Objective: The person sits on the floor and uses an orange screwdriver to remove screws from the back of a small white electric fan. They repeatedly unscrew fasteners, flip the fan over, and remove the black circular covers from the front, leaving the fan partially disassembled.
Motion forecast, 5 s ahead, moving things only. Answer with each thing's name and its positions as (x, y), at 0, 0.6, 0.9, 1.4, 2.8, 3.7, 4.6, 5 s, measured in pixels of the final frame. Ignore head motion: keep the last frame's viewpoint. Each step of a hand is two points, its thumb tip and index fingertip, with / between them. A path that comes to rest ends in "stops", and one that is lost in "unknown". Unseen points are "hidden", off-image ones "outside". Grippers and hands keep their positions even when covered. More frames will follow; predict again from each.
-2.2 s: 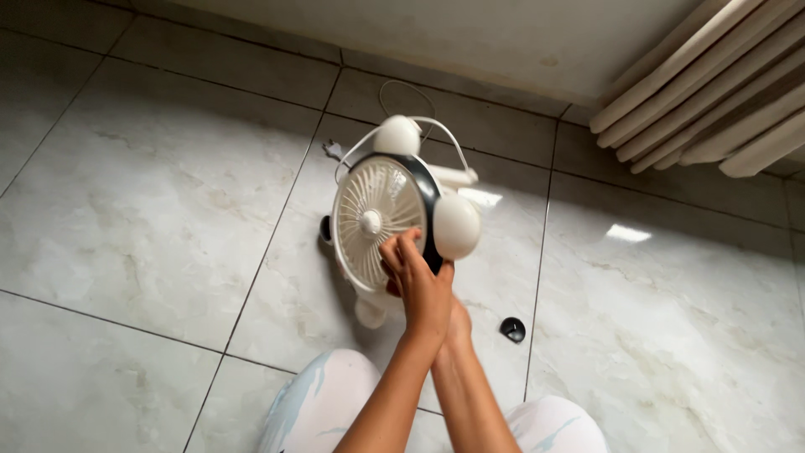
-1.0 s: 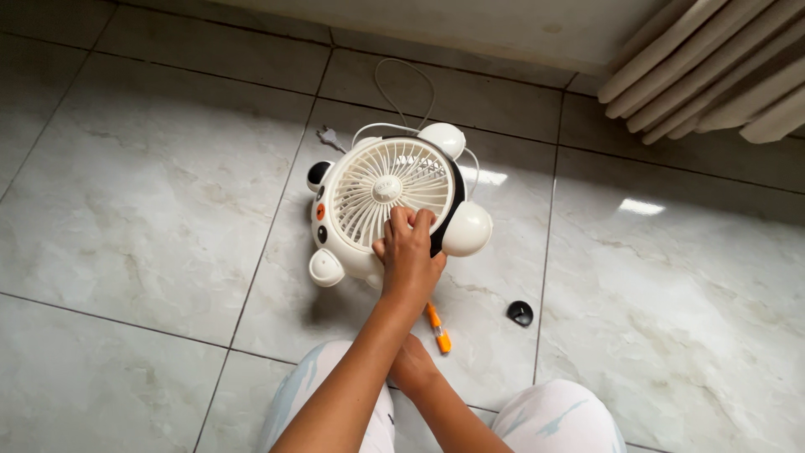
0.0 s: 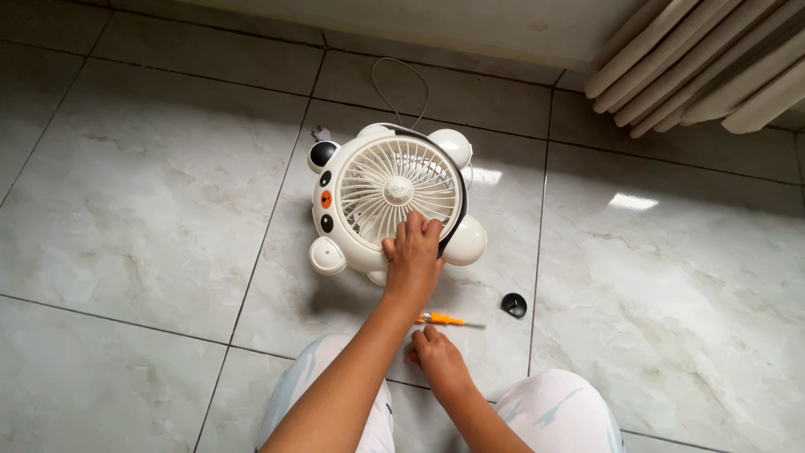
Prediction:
small white panda fan: (394, 199) (390, 198) (389, 198) (392, 197) (424, 211) (401, 237) (425, 239) (428, 240)
orange screwdriver: (445, 320) (445, 320) (445, 320) (445, 320) (503, 250) (466, 280) (517, 298) (471, 356)
left hand: (441, 263)/(437, 232) (439, 258)/(436, 229) (441, 259)/(436, 230) (440, 259)/(437, 230) (416, 195)/(395, 184) (377, 282)/(367, 277) (431, 323)/(431, 320) (449, 321)/(446, 316)
right hand: (413, 354)/(419, 347) (470, 337)/(469, 334) (479, 325)/(479, 314) (522, 296)/(532, 292) (497, 266)/(480, 265) (463, 302)/(448, 302) (520, 320)/(509, 320) (482, 365)/(484, 351)

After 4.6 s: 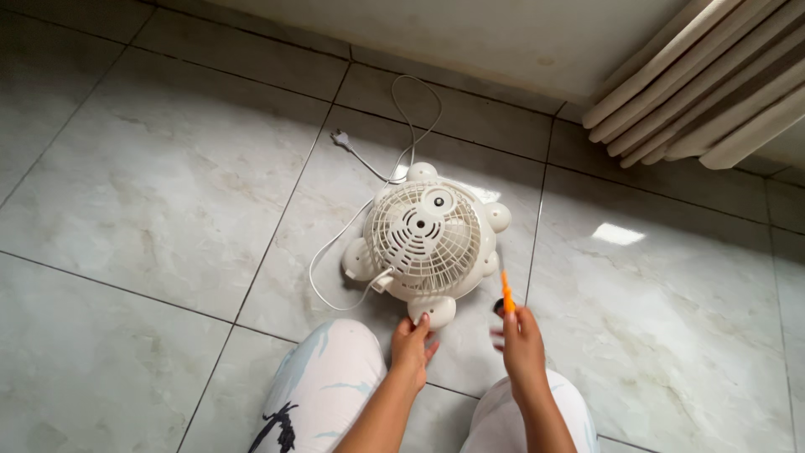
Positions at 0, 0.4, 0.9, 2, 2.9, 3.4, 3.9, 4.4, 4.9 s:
orange screwdriver: (507, 294) (466, 337) (470, 327) hidden hidden hidden hidden (462, 303) (460, 303)
left hand: (425, 318)/(424, 316) (441, 317)/(438, 314) (448, 321)/(438, 330) (446, 323)/(435, 319) (452, 320)/(461, 309) (454, 309)/(451, 314) (458, 306)/(457, 309) (460, 308)/(460, 308) (462, 310)/(465, 305)
right hand: (508, 315)/(497, 316) (473, 347)/(476, 336) (475, 335)/(475, 325) (463, 326)/(469, 326) (419, 317)/(424, 282) (451, 300)/(478, 315) (468, 304)/(469, 300) (470, 312)/(479, 301) (475, 308)/(474, 301)

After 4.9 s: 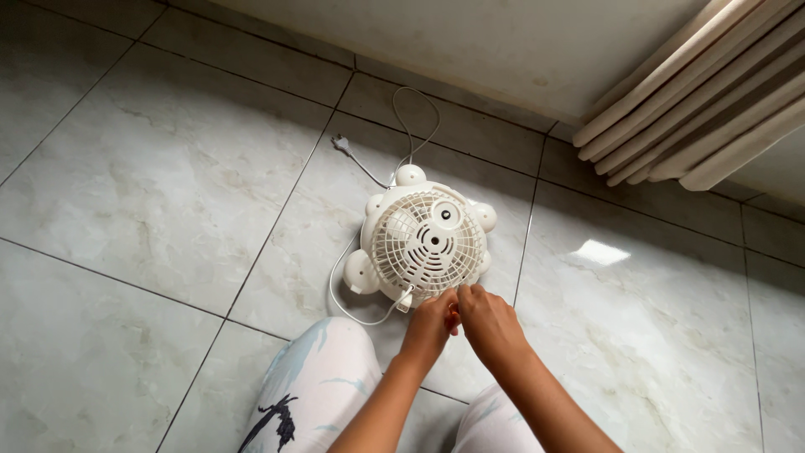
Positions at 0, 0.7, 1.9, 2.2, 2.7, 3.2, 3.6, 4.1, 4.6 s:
left hand: (456, 314)/(458, 309) (443, 310)/(453, 304) (463, 306)/(454, 301) (460, 299)/(451, 297) (453, 308)/(462, 298) (449, 307)/(450, 311) (443, 301)/(458, 290) (461, 302)/(461, 303) (447, 308)/(463, 298)
right hand: (468, 311)/(468, 304) (460, 310)/(456, 301) (453, 311)/(459, 299) (464, 299)/(474, 306) (474, 310)/(461, 300) (450, 302)/(466, 309) (477, 308)/(456, 292) (461, 292)/(473, 291) (483, 305)/(472, 298)

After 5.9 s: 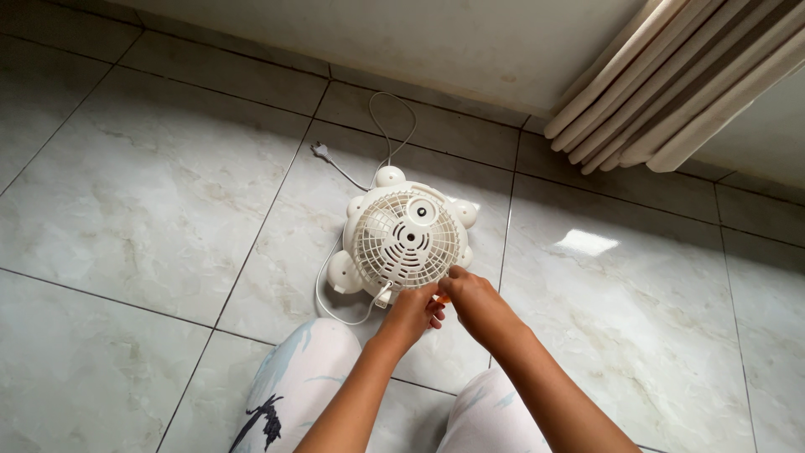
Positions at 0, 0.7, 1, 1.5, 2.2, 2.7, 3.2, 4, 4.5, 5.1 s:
small white panda fan: (405, 239) (405, 239) (405, 239) (405, 239) (405, 243) (407, 242) (407, 243) (427, 210) (466, 230) (453, 221)
orange screwdriver: (443, 298) (438, 301) (437, 300) (435, 298) (434, 355) (432, 341) stops
left hand: (437, 302)/(443, 302) (442, 307)/(444, 292) (442, 302)/(446, 301) (443, 321)/(426, 304) (353, 298)/(372, 296) (350, 269)/(352, 274) (349, 262)/(358, 269) (399, 220)/(384, 197) (489, 291)/(508, 286) (479, 273)/(498, 268)
right hand: (458, 301)/(445, 297) (446, 298)/(450, 300) (444, 306)/(439, 303) (451, 303)/(449, 293) (455, 339)/(461, 344) (446, 300)/(451, 302) (440, 287)/(429, 288) (404, 263)/(393, 260) (395, 237)/(381, 221) (371, 245)/(358, 223)

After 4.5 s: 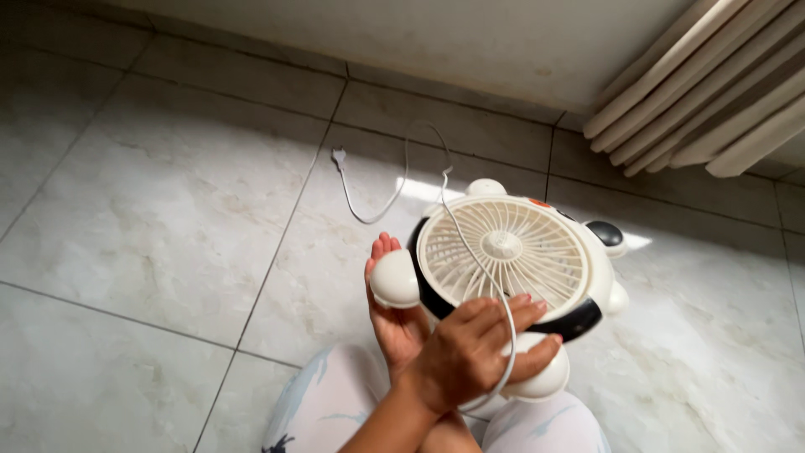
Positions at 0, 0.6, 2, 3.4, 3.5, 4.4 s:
small white panda fan: (503, 264) (487, 255) (452, 257) (453, 246) (450, 241) (422, 263)
orange screwdriver: (464, 379) (464, 379) (464, 379) (464, 379) (464, 379) (491, 374)
left hand: (533, 341)/(558, 337) (521, 318)/(546, 316) (436, 280)/(430, 249) (425, 301)/(453, 278) (425, 287)/(445, 264) (463, 225)/(447, 212)
right hand: (419, 261)/(403, 243) (393, 272)/(378, 248) (425, 310)/(405, 297) (478, 309)/(454, 307) (483, 289)/(456, 293) (496, 385)/(494, 372)

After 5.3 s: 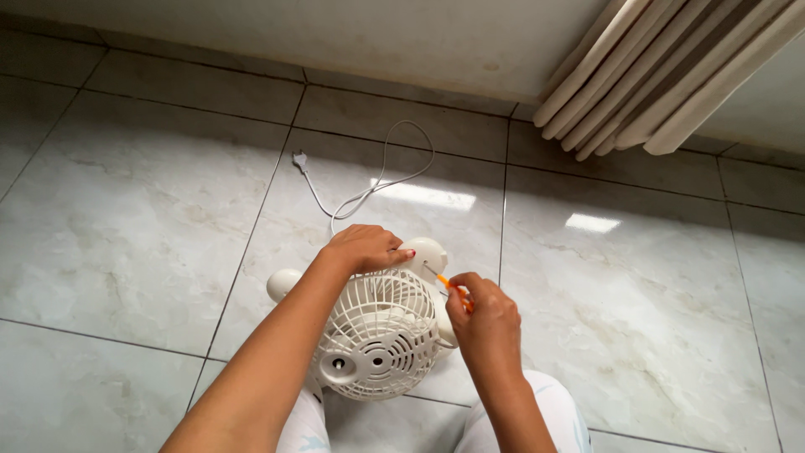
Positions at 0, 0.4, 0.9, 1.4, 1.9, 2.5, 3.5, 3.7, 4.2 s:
small white panda fan: (375, 321) (376, 328) (376, 337) (385, 354) (387, 369) (387, 377) (379, 370) (377, 365) (372, 366)
orange screwdriver: (450, 287) (447, 303) (448, 336) outside outside outside (454, 338) (441, 330) (413, 334)
left hand: (412, 253)/(396, 259) (417, 260)/(397, 266) (431, 257)/(407, 276) (430, 310)/(451, 284) (458, 332)/(446, 328) (450, 337)/(456, 294) (420, 311)/(433, 308) (428, 318)/(441, 317) (426, 318)/(438, 317)
right hand: (454, 289)/(456, 284) (452, 298)/(455, 289) (463, 305)/(466, 325) (451, 323)/(478, 306) (461, 354)/(490, 354) (487, 380)/(501, 380) (480, 332)/(478, 321) (471, 328)/(468, 317) (457, 326)/(444, 314)

